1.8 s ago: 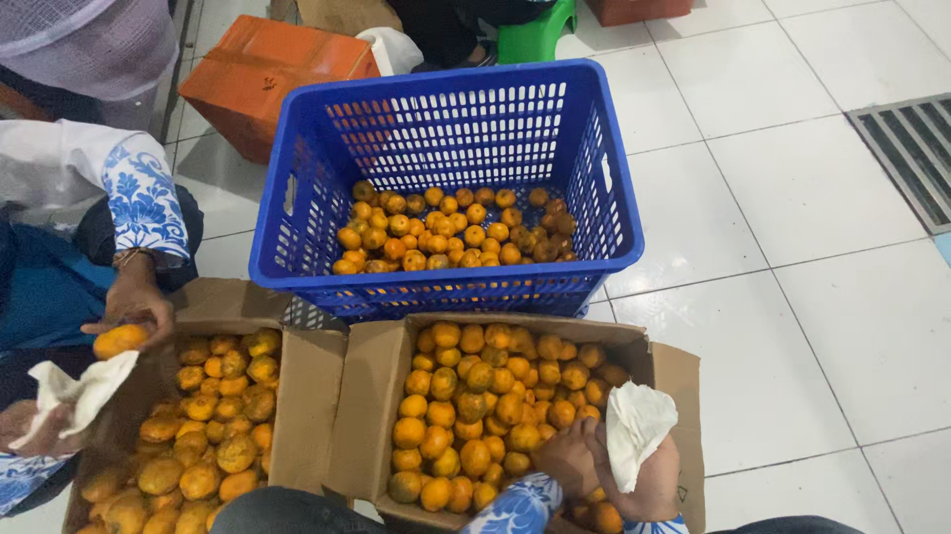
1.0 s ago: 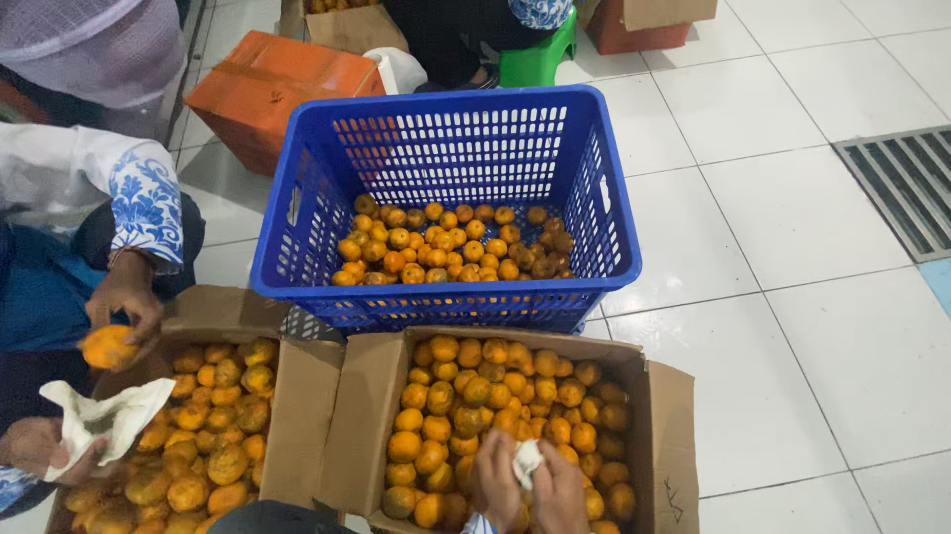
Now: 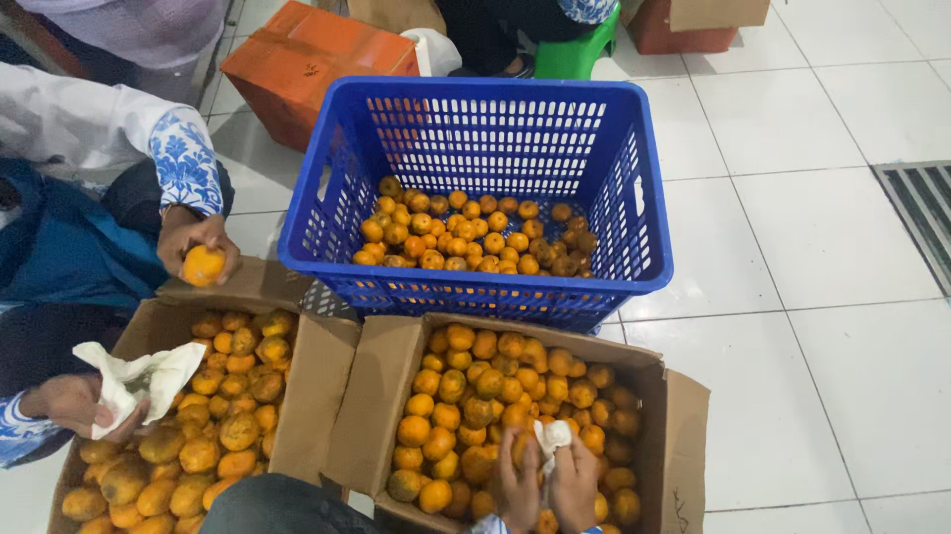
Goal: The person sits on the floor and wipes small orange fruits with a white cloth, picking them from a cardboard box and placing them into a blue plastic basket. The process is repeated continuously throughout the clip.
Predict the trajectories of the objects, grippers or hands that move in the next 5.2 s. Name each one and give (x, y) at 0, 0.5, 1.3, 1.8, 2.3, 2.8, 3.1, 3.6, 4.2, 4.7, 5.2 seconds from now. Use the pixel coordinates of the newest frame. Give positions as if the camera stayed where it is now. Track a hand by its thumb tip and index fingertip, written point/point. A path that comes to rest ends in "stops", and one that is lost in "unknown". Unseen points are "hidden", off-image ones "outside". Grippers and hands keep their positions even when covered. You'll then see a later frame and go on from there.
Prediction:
white cloth: (553, 441) (562, 474) (621, 443) (598, 437) (549, 445) (590, 449) (549, 468) (455, 496) (651, 460) (648, 450) (544, 437)
small orange fruit: (525, 448) (548, 390) hidden hidden hidden hidden hidden hidden hidden hidden hidden
small orange fruit: hidden hidden hidden (519, 453) (531, 460) (548, 437) (518, 457) (475, 292) hidden hidden hidden
small orange fruit: hidden hidden hidden hidden hidden hidden hidden hidden hidden (581, 447) (526, 462)
left hand: (535, 438)/(529, 429) (567, 383)/(534, 352) (560, 491)/(554, 465) (550, 448)/(531, 445) (535, 432)/(530, 429) (561, 460)/(546, 419) (540, 467)/(524, 444) (492, 309)/(469, 278) (573, 419)/(574, 394) (594, 464)/(593, 417) (546, 461)/(534, 435)
right hand: (556, 425)/(538, 423) (565, 433)/(543, 433) (636, 419)/(618, 411) (606, 420)/(591, 411) (546, 440)/(530, 436) (597, 431)/(580, 418) (556, 463)/(548, 445) (454, 500)/(455, 487) (667, 451)/(663, 440) (665, 440)/(662, 424) (551, 436)/(537, 430)

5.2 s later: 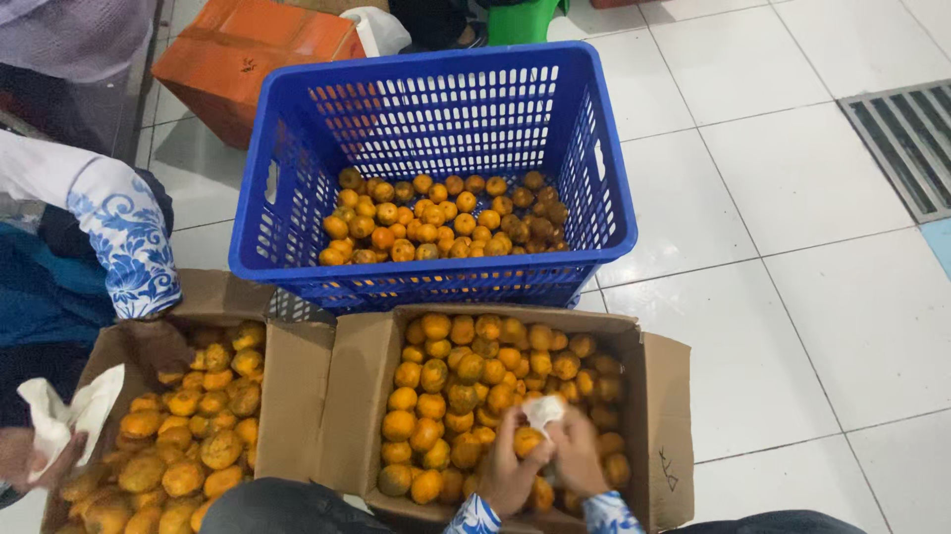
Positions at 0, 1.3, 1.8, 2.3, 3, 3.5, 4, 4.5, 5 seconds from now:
white cloth: (544, 414) (658, 442) (658, 443) (651, 433) (561, 416) (572, 409) (576, 411) (573, 403) (666, 444)
small orange fruit: (528, 442) (493, 229) hidden hidden hidden hidden hidden hidden hidden
small orange fruit: hidden hidden hidden (563, 443) (534, 410) (542, 412) (547, 418) (553, 432) (529, 295)
left hand: (548, 439)/(533, 414) (515, 239)/(492, 212) (569, 450)/(578, 421) (571, 458)/(570, 418) (548, 398)/(539, 399) (550, 390)/(532, 377) (549, 420)/(545, 397) (565, 423)/(550, 411) (542, 299)/(531, 281)
right hand: (550, 412)/(536, 407) (649, 419)/(636, 404) (662, 434)/(653, 414) (658, 411)/(644, 409) (562, 394)/(542, 397) (561, 384)/(542, 380) (579, 395)/(564, 398) (579, 401)/(563, 391) (665, 417)/(642, 401)

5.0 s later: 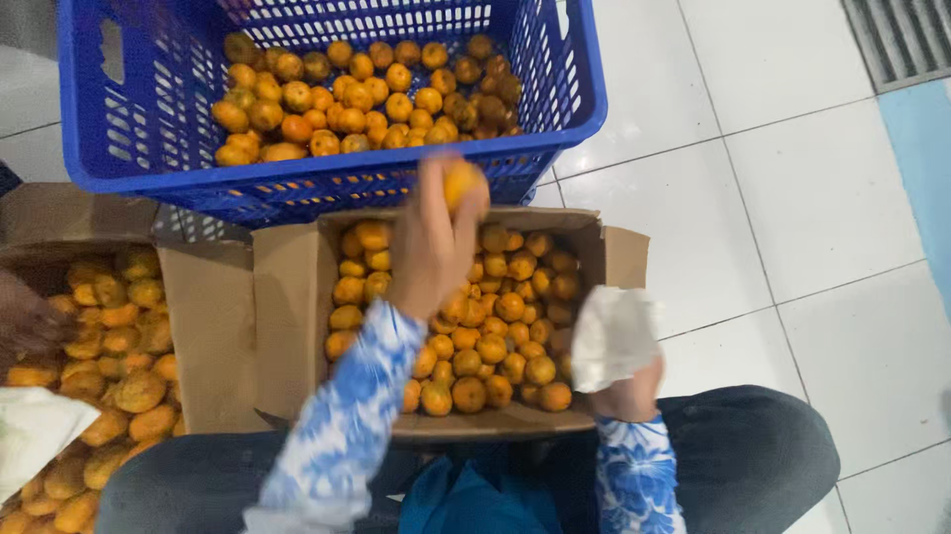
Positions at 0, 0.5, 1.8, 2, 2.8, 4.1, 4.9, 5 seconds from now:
white cloth: (612, 335) (617, 331) (497, 334) (495, 360) (486, 360) (523, 389) (687, 377) (679, 376)
small orange fruit: hidden hidden (486, 365) (464, 347) (453, 347) (437, 320) hidden hidden
left hand: (478, 191)/(464, 169) (491, 325)/(488, 295) (462, 342)/(464, 338) (473, 343)/(456, 333) (464, 336)/(460, 335) (399, 304)/(433, 297) (514, 364)/(516, 334) (505, 378)/(512, 345)
right hand: (613, 309)/(590, 295) (627, 311)/(617, 293) (497, 332)/(477, 330) (494, 339)/(476, 336) (483, 348)/(465, 343) (521, 361)/(504, 364) (711, 350)/(686, 353) (704, 348)/(677, 350)

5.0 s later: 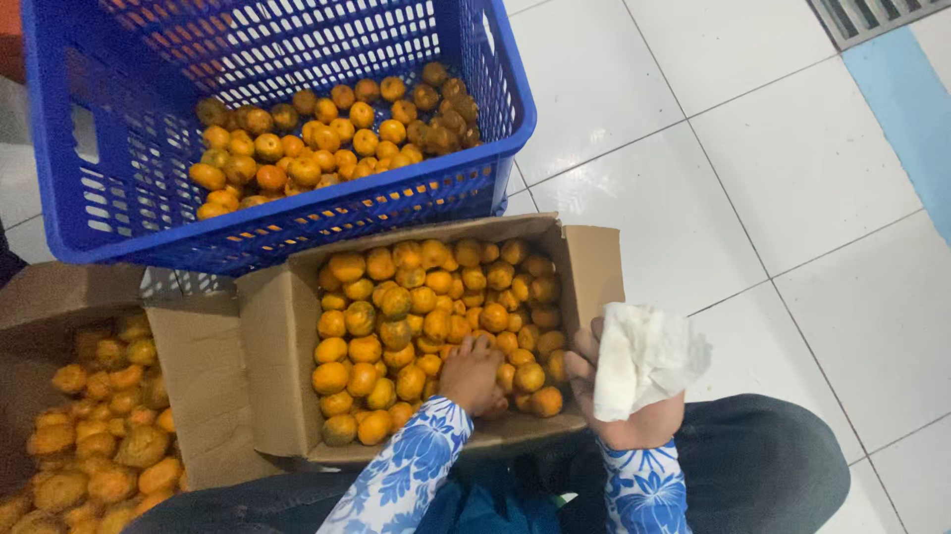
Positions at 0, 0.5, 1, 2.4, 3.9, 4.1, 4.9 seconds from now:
white cloth: (645, 357) (584, 332) (462, 367) (461, 366) (530, 336) (537, 338) (506, 354)
small orange fruit: hidden (486, 355) (448, 355) hidden hidden hidden hidden
brownish-green orange fruit: (395, 332) (395, 332) (395, 332) (395, 332) (408, 329) (452, 359) (473, 392)
left hand: (498, 387)/(502, 353) (504, 361)/(498, 341) (470, 359)/(464, 351) (467, 351)/(455, 343) (439, 338)/(409, 310) (446, 362)/(462, 337) (507, 412)/(483, 365)
right hand: (667, 325)/(638, 331) (611, 309)/(585, 293) (469, 359)/(465, 350) (479, 343)/(474, 332) (541, 314)/(523, 311) (548, 319)/(529, 317) (508, 353)/(493, 347)

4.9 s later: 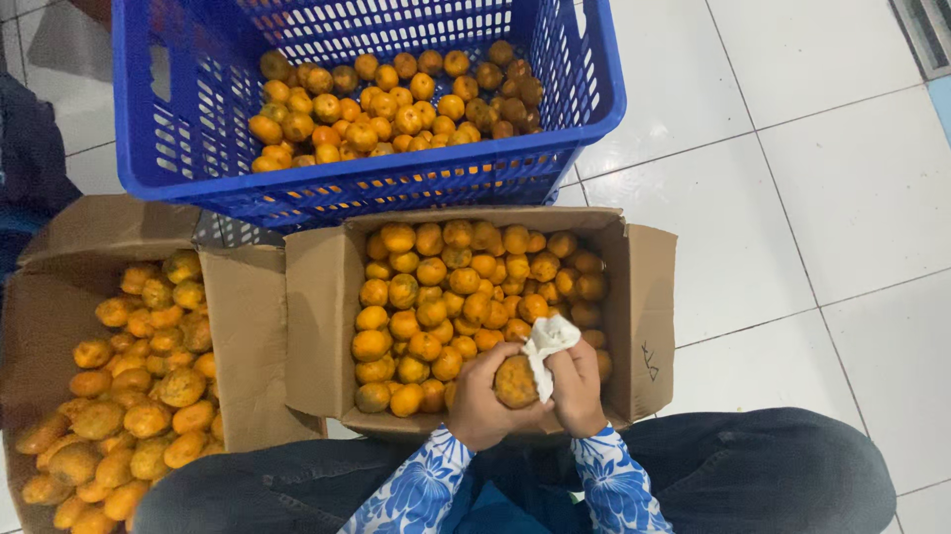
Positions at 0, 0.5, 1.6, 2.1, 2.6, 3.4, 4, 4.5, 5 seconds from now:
white cloth: (548, 347) (491, 376) (532, 346) (609, 332) (586, 334) (516, 357) (540, 339) (521, 363) (600, 342)
brownish-green orange fruit: (516, 381) hidden (508, 332) hidden hidden hidden hidden hidden hidden
greenish orange fruit: hidden hidden hidden hidden hidden (487, 342) (510, 348) (487, 344) (429, 116)
left hand: (550, 406)/(528, 356) (488, 336)/(496, 345) (511, 317)/(501, 297) (464, 143)/(448, 114) (465, 349)/(439, 324) (490, 330)/(494, 330) (488, 333)/(488, 322) (509, 335)/(497, 336) (475, 110)/(423, 81)
right hand: (550, 347)/(535, 339) (505, 358)/(503, 357) (517, 327)/(502, 324) (615, 315)/(608, 298) (593, 320)/(581, 314) (514, 344)/(501, 348) (541, 325)/(533, 311) (518, 340)/(503, 330) (602, 310)/(586, 307)

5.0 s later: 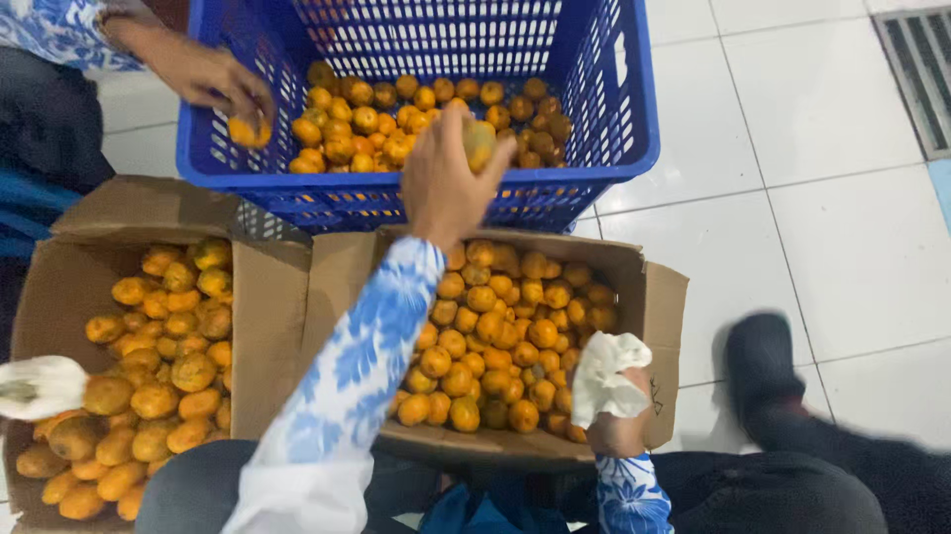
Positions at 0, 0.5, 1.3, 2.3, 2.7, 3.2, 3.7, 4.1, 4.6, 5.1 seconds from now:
white cloth: (609, 377) (604, 373) (577, 366) (573, 363) (496, 422) (584, 369) (607, 362) (624, 364) (610, 375) (557, 372)
small orange fruit: hidden hidden (505, 385) (533, 407) (494, 371) (513, 408) (460, 305) (462, 129) hidden hidden
left hand: (521, 143)/(476, 111) (478, 369)/(469, 355) (512, 393)/(502, 362) (539, 402)/(525, 379) (486, 361)/(496, 368) (502, 381)/(516, 384) (436, 266)/(473, 292) (475, 148)/(439, 101) (453, 394)/(456, 381) (498, 420)/(493, 380)
right hand: (615, 345)/(599, 341) (628, 357)/(608, 356) (582, 346)/(565, 344) (580, 354)/(568, 343) (507, 397)/(502, 396) (589, 359)/(580, 354) (618, 351)/(607, 340) (640, 352)/(633, 333) (621, 358)/(613, 345) (564, 361)/(550, 351)

